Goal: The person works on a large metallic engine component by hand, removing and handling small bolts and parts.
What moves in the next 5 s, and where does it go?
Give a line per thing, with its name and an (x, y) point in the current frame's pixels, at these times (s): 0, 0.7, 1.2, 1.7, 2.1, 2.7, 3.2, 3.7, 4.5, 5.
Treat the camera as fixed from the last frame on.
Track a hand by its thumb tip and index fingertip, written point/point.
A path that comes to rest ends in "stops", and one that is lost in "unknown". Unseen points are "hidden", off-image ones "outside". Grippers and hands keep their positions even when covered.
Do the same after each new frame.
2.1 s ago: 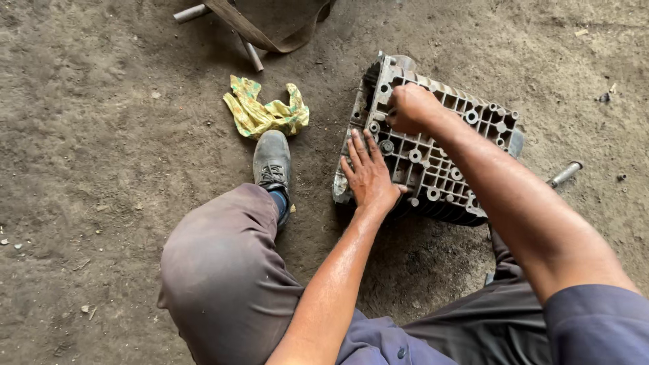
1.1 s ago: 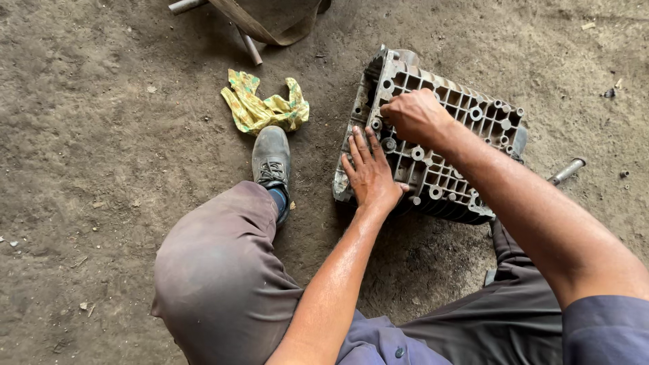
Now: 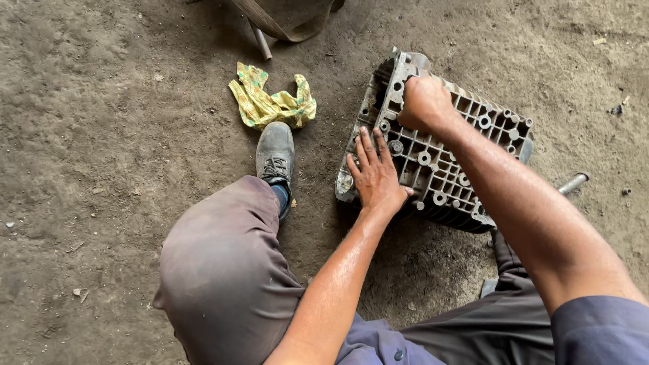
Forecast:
small dark metal tool: (402, 111) (406, 106) (407, 119) (408, 132) (407, 134) (418, 121) (409, 113) (401, 109) (400, 119) (399, 122)
left hand: (414, 191)/(371, 128) (414, 191)/(372, 129) (413, 193)/(374, 135) (409, 205)/(369, 141) (405, 200)/(367, 138) (404, 190)/(366, 127) (394, 118)/(398, 99) (382, 103)/(386, 98) (380, 108)/(389, 108) (376, 111)/(386, 112)
right hand: (410, 113)/(417, 107) (412, 111)/(414, 107) (410, 125)/(411, 115) (409, 136)/(411, 124) (402, 138)/(408, 126) (422, 126)/(420, 122) (420, 118)/(419, 116) (416, 114)/(417, 116) (412, 122)/(412, 126) (413, 123)/(412, 126)

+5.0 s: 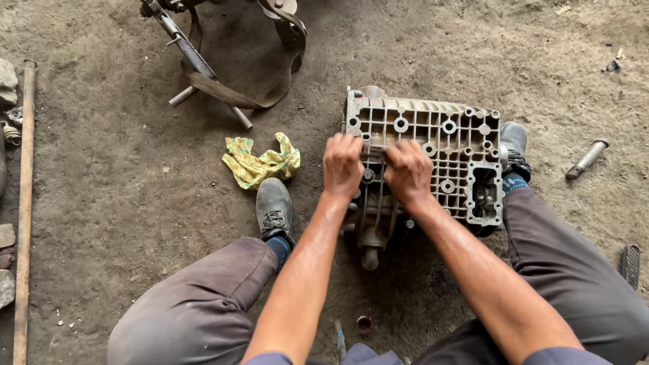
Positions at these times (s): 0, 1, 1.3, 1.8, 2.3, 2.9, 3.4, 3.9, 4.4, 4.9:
small dark metal tool: (374, 151) (370, 141) (370, 139) (369, 136) (373, 146) (377, 148) (381, 146) (383, 154) (383, 157) (387, 161)
left hand: (349, 149)/(358, 146) (353, 139)/(356, 139) (358, 137)/(358, 135) (353, 134)/(355, 135) (353, 142)/(358, 140) (355, 144)/(360, 143) (364, 146)/(364, 142) (361, 146)/(366, 144) (365, 151)/(368, 149) (372, 152)/(372, 153)
right hand: (389, 148)/(389, 150) (386, 140)/(387, 146) (382, 139)/(388, 144) (386, 139)/(388, 146) (385, 152)/(387, 155) (392, 157)/(392, 157) (398, 149)/(398, 151) (399, 151)/(398, 160) (399, 159)/(398, 163) (407, 163)/(404, 167)

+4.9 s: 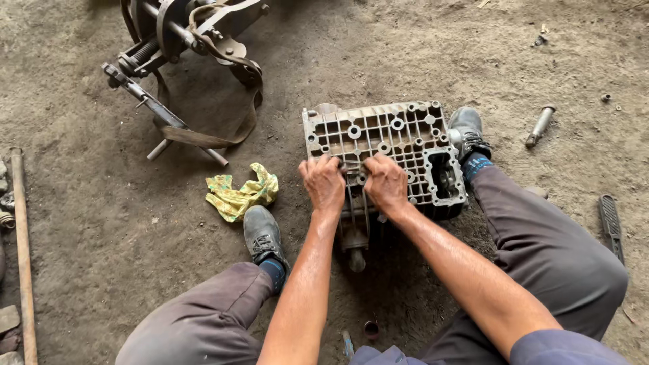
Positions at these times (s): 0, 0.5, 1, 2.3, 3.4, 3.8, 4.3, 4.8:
small dark metal tool: (352, 167) (374, 186) (392, 216) outside hidden hidden hidden hidden
dark piece of sandpaper: hidden hidden hidden hidden (604, 127) (365, 137) (361, 117) (370, 132)
left hand: (336, 163)/(337, 164) (364, 186)/(361, 181) (379, 206)/(370, 190) (422, 251)/(418, 246) (348, 181)/(345, 172) (301, 155)/(299, 164) (303, 158)/(306, 172) (303, 153)/(305, 170)
right hand: (369, 165)/(368, 169) (384, 194)/(387, 192) (402, 221)/(403, 221) outside (602, 155)/(601, 152) (365, 159)/(351, 147) (367, 142)/(351, 128) (372, 153)/(361, 137)

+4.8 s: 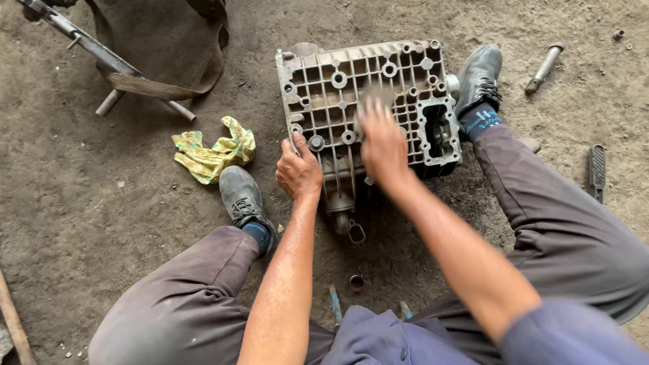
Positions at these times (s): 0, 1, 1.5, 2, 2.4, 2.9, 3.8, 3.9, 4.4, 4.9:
dark piece of sandpaper: (374, 101) (401, 148) (421, 142) (418, 158) (410, 155) (445, 154) (418, 128) (413, 150) (440, 137) (425, 142)
left hand: (297, 132)/(300, 148) (302, 132)/(304, 150) (307, 136)/(287, 136) (415, 147)/(408, 147) (412, 148)/(405, 141) (394, 123)/(379, 93) (391, 127)/(378, 99) (389, 126)/(378, 99) (388, 127)/(378, 100) (408, 143)/(424, 127)
right hand: (376, 127)/(364, 108) (405, 171)/(393, 148) (414, 156)/(407, 144) (427, 159)/(427, 147) (412, 175)/(423, 155) (457, 164)/(444, 153) (431, 146)/(420, 125) (432, 162)/(418, 143) (447, 137)/(436, 128) (438, 147)/(429, 139)

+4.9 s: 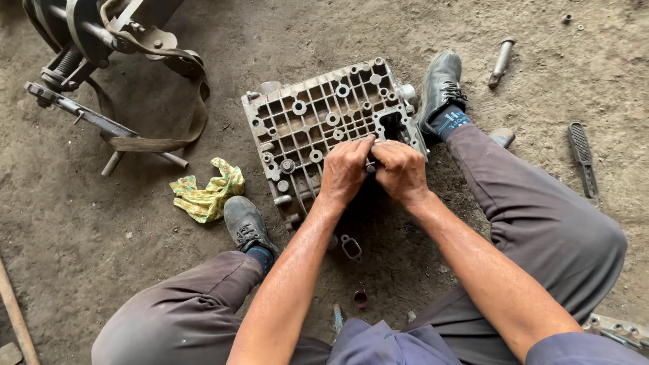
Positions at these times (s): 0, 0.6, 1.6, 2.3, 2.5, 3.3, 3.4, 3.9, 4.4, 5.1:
ribbed metal gearbox housing: (332, 134) (326, 132) (340, 161) stops
dark piece of sandpaper: (373, 148) (381, 127) (390, 157) (386, 168) (391, 164) (384, 185) (383, 184) (377, 181) (411, 185) (397, 191)
left hand: (360, 152)/(370, 135) (366, 137)/(372, 131) (373, 165)/(383, 155) (375, 169)/(382, 164) (379, 165)/(389, 161) (376, 189)/(388, 182) (385, 193)/(391, 190) (364, 177)/(374, 173) (396, 187)/(401, 184) (390, 192)/(384, 182)
right hand: (384, 151)/(375, 145) (401, 149)/(414, 143) (407, 185)/(416, 165) (425, 170)/(420, 161) (440, 158)/(434, 151) (406, 184)/(403, 186) (420, 182)/(418, 178) (443, 176)/(440, 168) (432, 174)/(434, 170) (400, 196)/(410, 193)

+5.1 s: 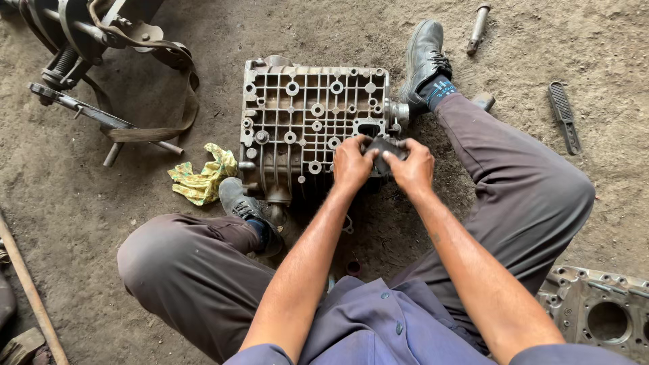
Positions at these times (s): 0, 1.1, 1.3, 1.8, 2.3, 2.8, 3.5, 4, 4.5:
dark piece of sandpaper: (384, 150) (386, 129) (386, 143) (387, 133) (381, 126) (390, 151) (395, 144) (392, 146) (366, 174)
left hand: (377, 151)/(370, 143) (376, 131)/(377, 127) (374, 145)/(375, 143) (361, 144)/(337, 119) (358, 142)/(340, 119) (361, 149)/(346, 114) (361, 160)/(345, 120) (357, 166)/(347, 142) (353, 186)/(327, 128)
right hand: (387, 154)/(397, 151) (387, 138)/(399, 144) (388, 150)/(398, 154) (391, 136)/(404, 143) (387, 128)/(400, 126) (394, 150)/(406, 151) (395, 149)/(408, 150) (392, 151)/(407, 151) (368, 178)/(379, 173)

